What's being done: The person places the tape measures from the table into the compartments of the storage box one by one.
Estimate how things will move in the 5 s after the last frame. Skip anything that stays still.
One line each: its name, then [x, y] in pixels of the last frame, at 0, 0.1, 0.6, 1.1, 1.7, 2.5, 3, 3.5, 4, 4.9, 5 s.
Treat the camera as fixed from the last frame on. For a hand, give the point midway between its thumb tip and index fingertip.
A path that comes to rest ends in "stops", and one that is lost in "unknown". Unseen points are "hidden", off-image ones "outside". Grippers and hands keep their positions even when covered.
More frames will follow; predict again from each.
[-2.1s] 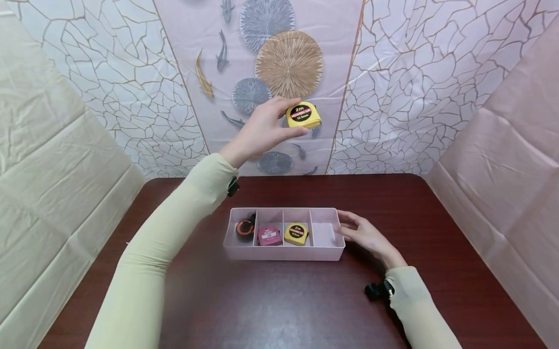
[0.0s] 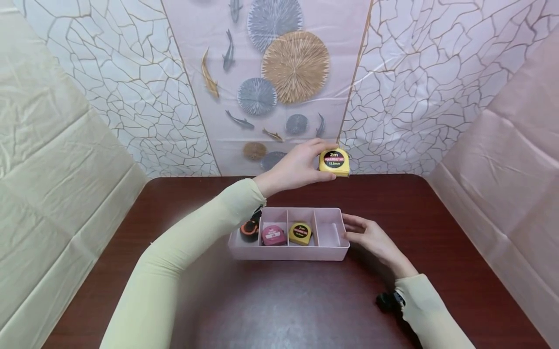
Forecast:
yellow tape measure: [335, 162] [337, 167] [341, 174] [340, 186] [341, 199] [334, 205] [333, 212] [333, 217] stops
left hand: [341, 161] [343, 166] [348, 173] [347, 186] [347, 199] [341, 206] [339, 213] [340, 218] stops

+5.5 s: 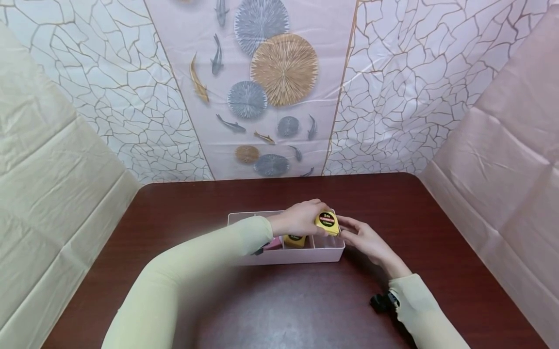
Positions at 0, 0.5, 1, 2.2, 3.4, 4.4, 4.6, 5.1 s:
yellow tape measure: [328, 222] [328, 224] [328, 224] [322, 235] stops
left hand: [335, 223] [335, 224] [336, 224] [332, 217] [307, 201] [279, 198] [274, 198] [254, 191]

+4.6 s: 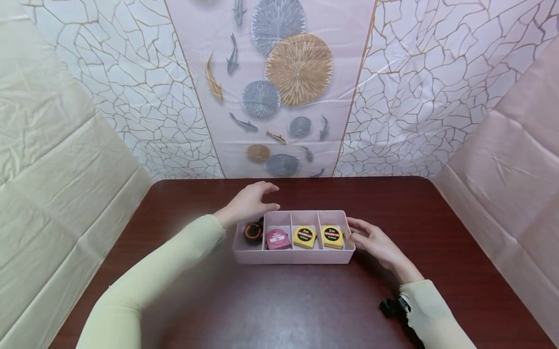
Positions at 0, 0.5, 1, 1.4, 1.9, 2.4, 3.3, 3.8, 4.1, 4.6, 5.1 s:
left hand: [285, 198] [265, 191] [252, 191] [248, 201] [253, 213] [252, 219] stops

